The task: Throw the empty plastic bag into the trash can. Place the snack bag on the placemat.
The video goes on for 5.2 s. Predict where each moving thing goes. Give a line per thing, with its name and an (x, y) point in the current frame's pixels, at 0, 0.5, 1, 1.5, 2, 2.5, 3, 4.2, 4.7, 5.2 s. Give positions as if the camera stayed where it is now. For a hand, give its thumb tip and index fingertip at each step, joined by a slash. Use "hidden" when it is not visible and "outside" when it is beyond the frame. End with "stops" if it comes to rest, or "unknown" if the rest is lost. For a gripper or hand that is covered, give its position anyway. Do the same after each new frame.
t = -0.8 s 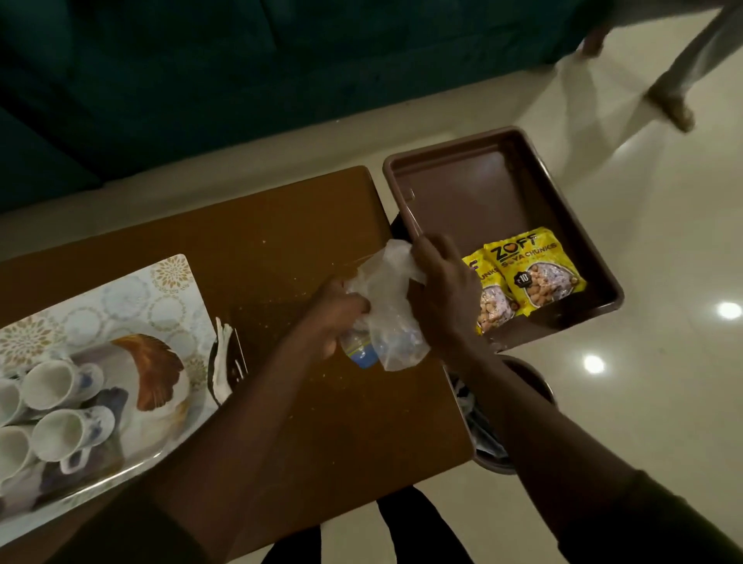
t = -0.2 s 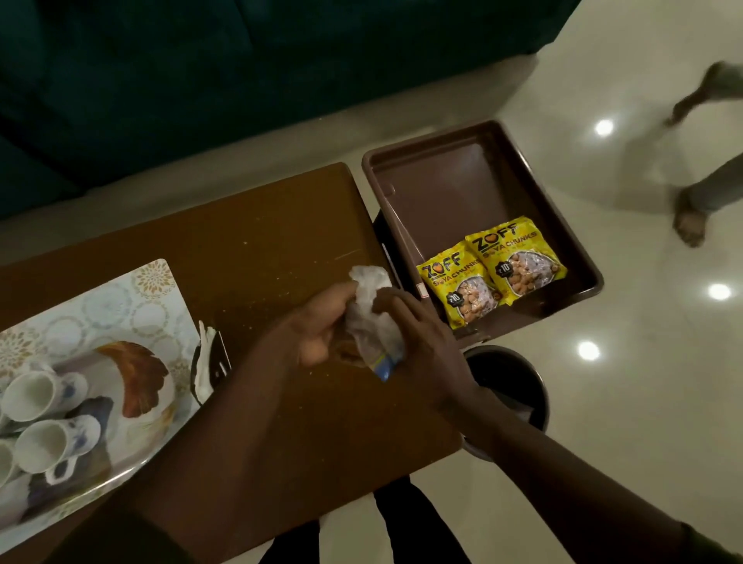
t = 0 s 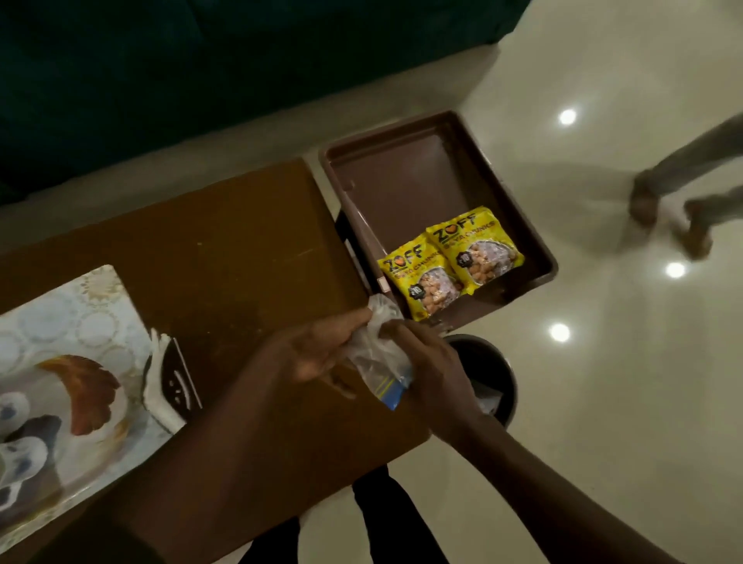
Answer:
clear plastic bag with blue strip: (380, 350) (492, 373) (445, 379) (445, 379) (445, 379) (445, 379) (445, 379) hidden hidden hidden
yellow Zoff soya chunks packet: (421, 278) (421, 278) (421, 278) (421, 278) (421, 278) (422, 273) (427, 269) outside outside outside
yellow Zoff soya chunks packet: (476, 248) (476, 248) (476, 248) (476, 248) (476, 248) (473, 247) (477, 249) (29, 241) (67, 335) (95, 403)
left hand: (373, 307)/(394, 341) (454, 343)/(446, 366) (385, 339)/(383, 351) (301, 330)/(305, 332) (305, 286)/(280, 275) (440, 264)/(413, 265) (439, 256)/(393, 255) outside unknown
right hand: (371, 369)/(376, 333) (489, 389)/(514, 364) (505, 361)/(504, 351) (367, 288)/(363, 281) (399, 262)/(395, 253) (488, 245)/(508, 221) (475, 243)/(488, 225) outside/(5, 208) unknown

